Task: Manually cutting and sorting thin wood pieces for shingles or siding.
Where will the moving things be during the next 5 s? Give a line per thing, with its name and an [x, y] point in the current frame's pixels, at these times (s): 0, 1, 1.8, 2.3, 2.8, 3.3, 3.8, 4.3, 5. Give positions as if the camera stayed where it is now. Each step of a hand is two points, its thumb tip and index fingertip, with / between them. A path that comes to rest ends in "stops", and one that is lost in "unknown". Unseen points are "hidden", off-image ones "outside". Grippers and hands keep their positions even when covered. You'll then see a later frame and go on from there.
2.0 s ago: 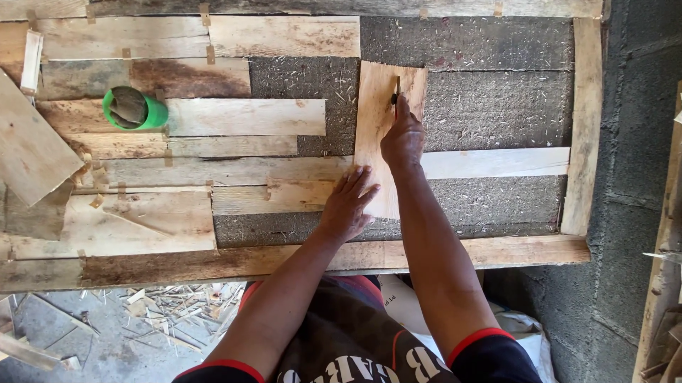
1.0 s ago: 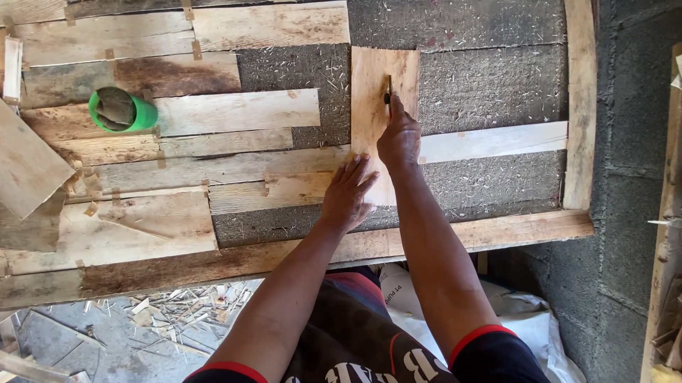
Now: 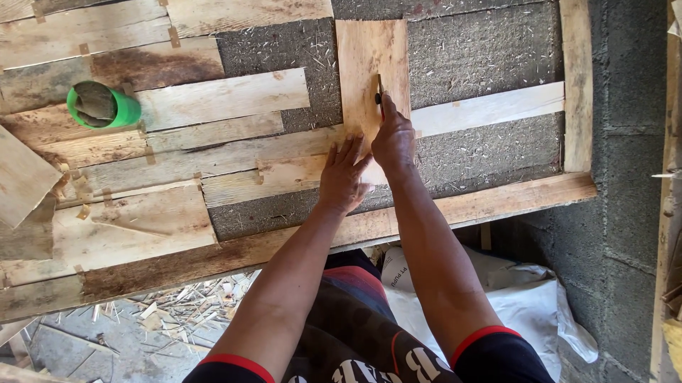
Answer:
red utility knife: [379, 97] [379, 123] [381, 152] [382, 162] [384, 175] [384, 186] [385, 197] [386, 210] [461, 149]
left hand: [372, 187]/[375, 148] [373, 186]/[375, 149] [375, 186]/[375, 149] [374, 189]/[374, 150] [372, 189]/[374, 149] [373, 190]/[374, 150] [370, 188]/[375, 150] [369, 185]/[374, 147] [350, 154]/[342, 149]
right hand: [387, 127]/[390, 93] [387, 153]/[389, 122] [389, 177]/[390, 149] [388, 187]/[389, 161] [390, 201]/[390, 173] [391, 212]/[392, 185] [390, 222]/[392, 196] [391, 235]/[393, 209] [444, 169]/[462, 139]

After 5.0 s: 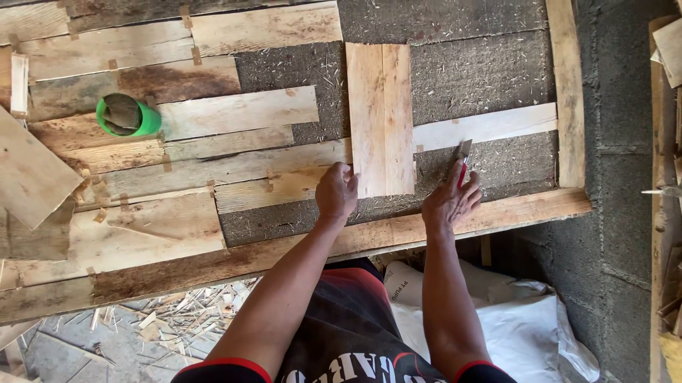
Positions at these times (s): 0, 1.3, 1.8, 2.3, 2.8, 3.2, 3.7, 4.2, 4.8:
red utility knife: [461, 170] [448, 202] stops
pale wood veneer piece: [370, 119] [358, 108] [371, 143] [328, 152] [301, 153] [290, 157] [285, 158] [282, 158] [280, 154]
narrow wood veneer strip: [399, 119] [498, 127] [493, 152] stops
left hand: [356, 173]/[349, 168] [315, 163]/[316, 158] [315, 173]/[314, 184] [301, 165]/[304, 177] [283, 158]/[306, 175] [281, 158]/[302, 180] [274, 157]/[301, 177] [271, 154]/[299, 175] [266, 150]/[297, 177]
right hand: [445, 188]/[462, 160] [489, 172]/[490, 175] [371, 158]/[362, 163] [328, 173]/[323, 174] [304, 168]/[309, 179] [294, 170]/[301, 180] [286, 168]/[292, 177] [282, 167]/[287, 174] [280, 162]/[287, 171]

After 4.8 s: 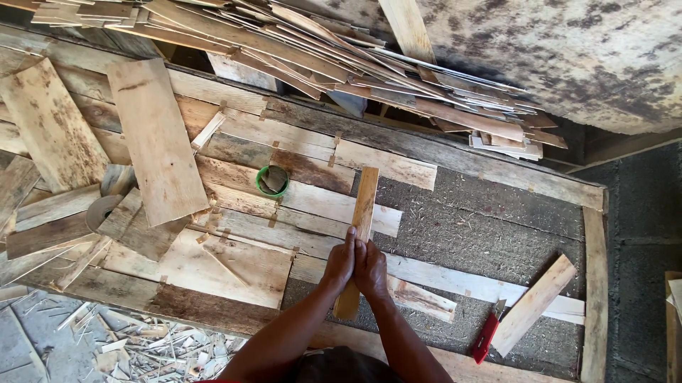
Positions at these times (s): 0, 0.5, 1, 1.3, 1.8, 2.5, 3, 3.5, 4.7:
pale wood veneer piece: [358, 236] [357, 236] [359, 237] [360, 237] [361, 238] [352, 234] [354, 238] [407, 227] [416, 206]
left hand: [350, 229]/[359, 260] [350, 229]/[358, 259] [353, 228]/[358, 262] [352, 229]/[358, 262] [358, 228]/[357, 259] [365, 204]/[342, 206] [374, 209]/[350, 216] [353, 245]/[346, 240] [342, 215]/[351, 195]
right hand: [360, 241]/[358, 251] [359, 239]/[357, 249] [362, 240]/[356, 248] [361, 241]/[356, 247] [365, 240]/[361, 247] [362, 250]/[361, 253] [358, 251]/[358, 260] [414, 237]/[402, 236] [467, 227]/[466, 229]

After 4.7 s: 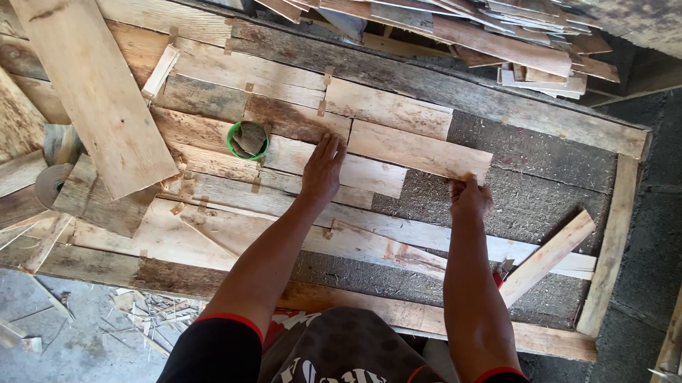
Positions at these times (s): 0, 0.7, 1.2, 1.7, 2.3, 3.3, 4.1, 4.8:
pale wood veneer piece: [419, 152] [418, 150] [414, 150] [413, 148] [412, 149] [409, 149] [409, 149] [404, 141]
left hand: [333, 166]/[342, 141] [336, 164]/[347, 144] [344, 157]/[346, 149] [340, 160]/[345, 148] [340, 158]/[345, 149] [338, 157]/[355, 137] [336, 155]/[346, 132] [259, 268]/[257, 263]
right hand: [473, 174]/[472, 175] [470, 170]/[474, 173] [460, 175]/[477, 169] [452, 173]/[475, 165] [454, 175]/[484, 168] [473, 190]/[488, 179] [502, 275]/[517, 273] [418, 223]/[426, 213]

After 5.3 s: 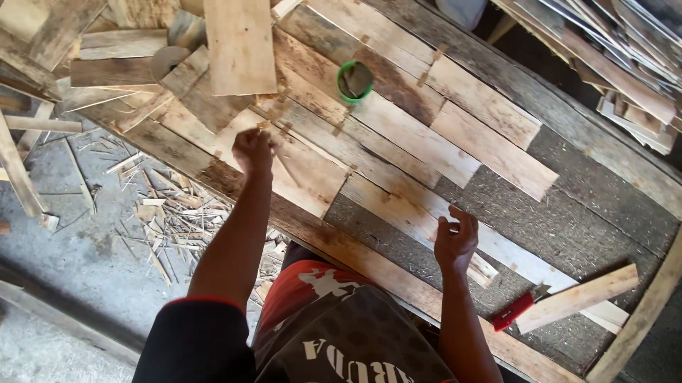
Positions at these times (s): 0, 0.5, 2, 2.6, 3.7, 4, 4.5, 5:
large wide veneer sheet: [240, 34] [243, 33] [205, 10] stops
small brown tape piece: hidden hidden [345, 146] [368, 132] [365, 97] [361, 96] [366, 90] [365, 87]
left hand: [265, 132]/[261, 129] [237, 89]/[236, 99] [344, 147]/[344, 141] [362, 128]/[360, 122] [358, 86]/[353, 96] [360, 94]/[354, 87] [363, 80]/[358, 64] [365, 86]/[336, 70]
right hand: [442, 219]/[449, 208] [422, 223]/[427, 214] [349, 158]/[348, 147] [375, 133]/[371, 139] [377, 95]/[377, 98] [364, 94]/[365, 89] [369, 95]/[371, 98] [369, 85]/[378, 84]

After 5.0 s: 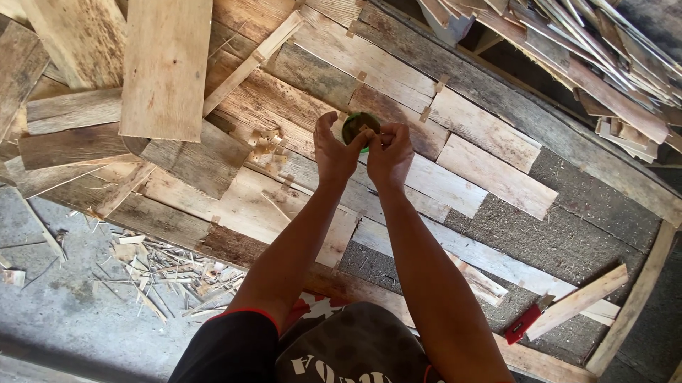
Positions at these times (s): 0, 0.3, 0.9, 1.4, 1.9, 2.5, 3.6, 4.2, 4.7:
small brown tape piece: [368, 133] [371, 137] [373, 138] [363, 130] [378, 153] [424, 185] [440, 167] stops
left hand: [368, 132]/[334, 114] [366, 127]/[334, 114] [367, 132]/[352, 111] [361, 127]/[347, 108] [374, 147]/[359, 134] [425, 184]/[412, 168] [427, 202]/[437, 168] [430, 200]/[443, 161] [432, 201]/[441, 163]
right hand: [372, 131]/[383, 129] [372, 135]/[386, 134] [377, 139]/[392, 133] [380, 163]/[373, 129] [385, 162]/[395, 148] [435, 184]/[430, 185] [442, 163]/[445, 165] [443, 162]/[450, 160] [440, 159]/[453, 159]

